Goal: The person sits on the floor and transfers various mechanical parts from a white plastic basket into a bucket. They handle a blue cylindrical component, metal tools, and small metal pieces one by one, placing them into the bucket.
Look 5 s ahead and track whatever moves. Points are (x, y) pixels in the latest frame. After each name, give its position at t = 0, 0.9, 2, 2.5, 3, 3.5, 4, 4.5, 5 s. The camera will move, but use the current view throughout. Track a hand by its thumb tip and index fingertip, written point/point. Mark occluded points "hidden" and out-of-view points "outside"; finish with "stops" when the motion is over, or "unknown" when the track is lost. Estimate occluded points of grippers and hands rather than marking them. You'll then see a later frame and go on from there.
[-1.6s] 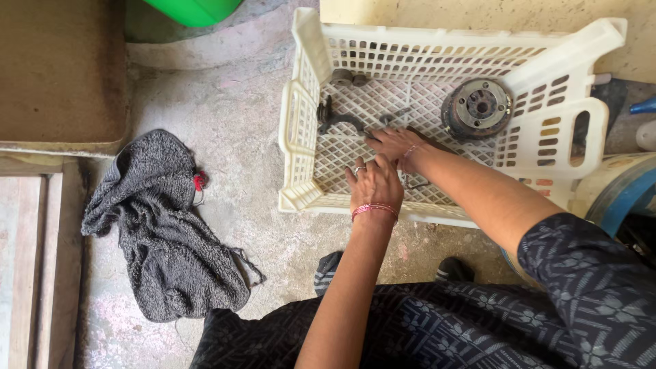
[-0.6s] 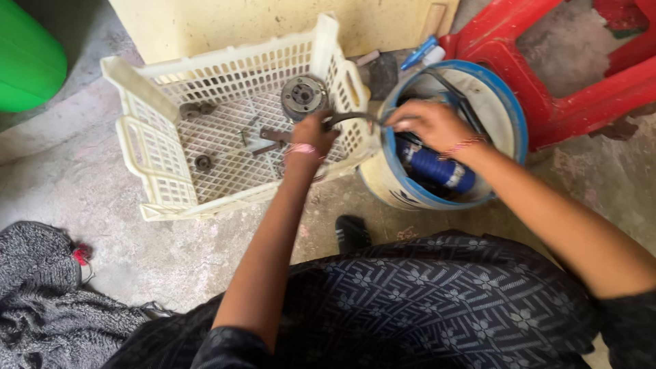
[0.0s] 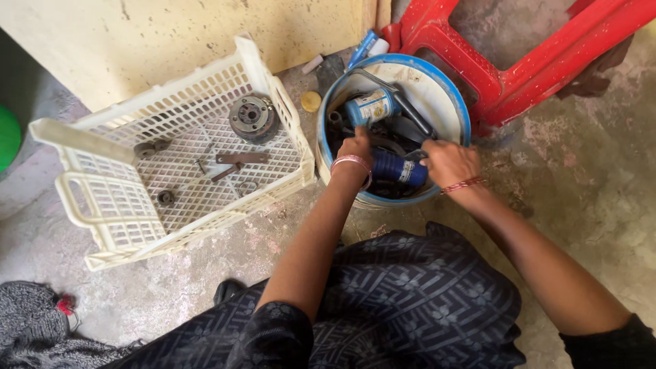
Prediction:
narrow rusty metal strip: (224, 173) (224, 173) (224, 173) (224, 173) (225, 188) (228, 191) (230, 193) (212, 193) (250, 183)
left hand: (362, 152)/(359, 137) (273, 136)/(270, 126) (146, 206)/(147, 211) (139, 207)/(143, 213) (141, 206)/(145, 214) (138, 206)/(145, 215) (136, 206)/(147, 218) (137, 203)/(144, 216) (216, 159)/(216, 157)
right hand: (425, 163)/(432, 156) (392, 138)/(393, 137) (222, 156)/(223, 153) (237, 188)/(227, 172) (241, 189)/(237, 174) (245, 193)/(240, 175) (248, 189)/(247, 177) (235, 185)/(241, 171) (280, 170)/(291, 166)

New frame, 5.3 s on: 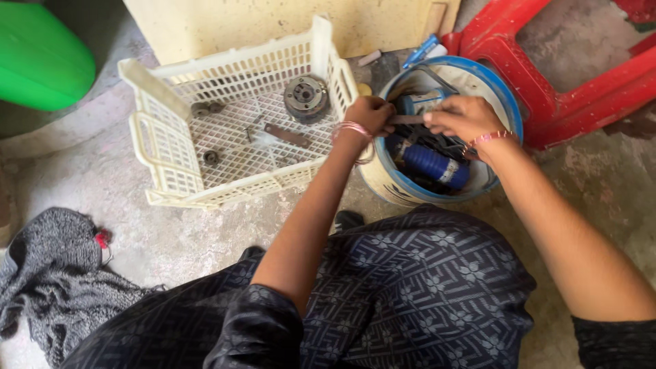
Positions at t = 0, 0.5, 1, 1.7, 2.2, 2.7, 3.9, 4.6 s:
narrow rusty metal strip: (407, 119) (452, 146) (440, 136) (421, 141) hidden hidden hidden hidden
wide rusty flat metal plate: (287, 135) (287, 135) (287, 135) (287, 135) (299, 141) (303, 144) (380, 137) (460, 132)
left hand: (392, 106)/(393, 112) (429, 142)/(435, 133) (409, 126)/(416, 121) (203, 169)/(203, 164) (206, 154)/(207, 154) (203, 155)/(203, 157) (344, 131)/(351, 130) (437, 126)/(445, 119)
right hand: (431, 118)/(432, 117) (461, 147)/(461, 148) (455, 143)/(452, 142) (334, 130)/(334, 128) (303, 147)/(303, 142) (313, 160)/(307, 157) (389, 142)/(396, 135) (471, 141)/(482, 125)

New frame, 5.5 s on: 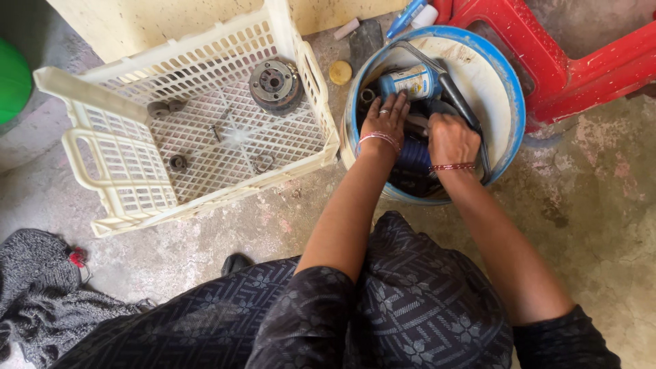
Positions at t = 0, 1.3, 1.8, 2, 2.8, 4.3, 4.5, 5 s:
flat metal ring with holes: (273, 81) (273, 81) (273, 81) (284, 87) (287, 95) (308, 148) (295, 139) (293, 124)
white plastic basket: (200, 125) (200, 125) (200, 125) (200, 125) (200, 125) (219, 149) stops
left hand: (398, 131)/(406, 102) (176, 159)/(150, 149) (156, 158)/(147, 162) (157, 158)/(157, 166) (158, 155)/(163, 167) (211, 190)/(193, 189) (215, 181)/(205, 178) (267, 141)/(269, 132)
right hand: (432, 126)/(435, 129) (240, 96)/(245, 95) (279, 89)/(278, 88) (295, 105)/(295, 97) (292, 109)/(289, 104) (315, 141)/(322, 139) (305, 134)/(310, 134) (307, 127)/(309, 130)

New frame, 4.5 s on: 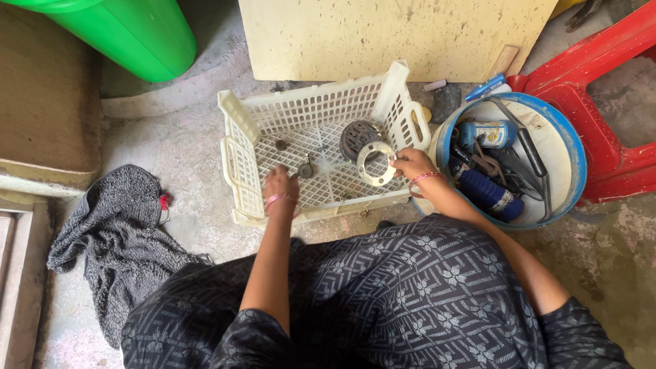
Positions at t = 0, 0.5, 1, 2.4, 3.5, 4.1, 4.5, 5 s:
flat metal ring with holes: (376, 164) (382, 151) (446, 147) (502, 157) stops
left hand: (295, 178)/(286, 172) (353, 158)/(355, 151) (423, 156)/(419, 143) (422, 154)/(430, 142) (271, 177)/(271, 176) (276, 170)/(274, 172) stops
right hand: (389, 162)/(392, 163) (401, 157)/(401, 161) (464, 157)/(462, 152) (498, 185)/(504, 178) (368, 181)/(373, 181) (368, 166)/(372, 169) (360, 192)/(366, 189) (364, 157)/(375, 128)

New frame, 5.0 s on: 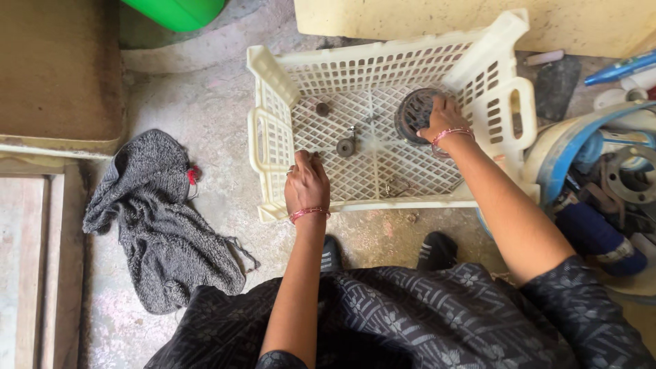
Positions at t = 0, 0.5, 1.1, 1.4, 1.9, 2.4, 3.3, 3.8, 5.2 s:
round slotted metal cup: (421, 115) (419, 115) (410, 121) (393, 137) (396, 151) (433, 157) (504, 198) (624, 229) (640, 153)
left hand: (314, 157)/(309, 159) (311, 155)/(307, 159) (311, 154)/(307, 160) (311, 152)/(306, 159) (312, 151)/(305, 160) (365, 118)/(374, 119) (427, 143)/(447, 144) (499, 147)/(509, 156) (537, 188)/(530, 183)
right hand: (419, 135)/(438, 98) (411, 140)/(441, 87) (409, 144)/(426, 84) (393, 143)/(401, 114) (405, 170)/(411, 158) (470, 197)/(454, 190) (528, 231)/(515, 219) (581, 235)/(627, 204) (585, 168)/(577, 142)

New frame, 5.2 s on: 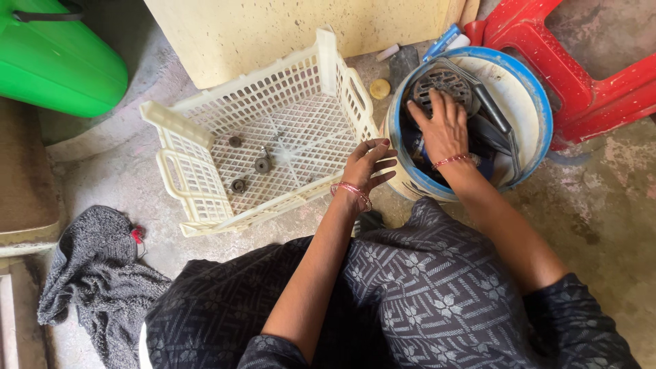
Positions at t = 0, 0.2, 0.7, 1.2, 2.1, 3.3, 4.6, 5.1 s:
round slotted metal cup: (442, 94) (445, 91) (472, 83) (474, 84) (470, 83) (503, 106) (495, 117) (493, 127)
left hand: (385, 143)/(388, 142) (383, 144)/(386, 143) (373, 144)/(376, 142) (352, 147)/(356, 143) (351, 145)/(354, 142) (354, 146)/(356, 144) (350, 148)/(354, 146) (353, 154)/(356, 149)
right hand: (428, 119)/(413, 102) (430, 111)/(415, 95) (440, 105)/(439, 89) (458, 112)/(443, 93) (442, 108)/(435, 98) (471, 112)/(477, 104) (491, 138)/(508, 104) (480, 144)/(510, 109)

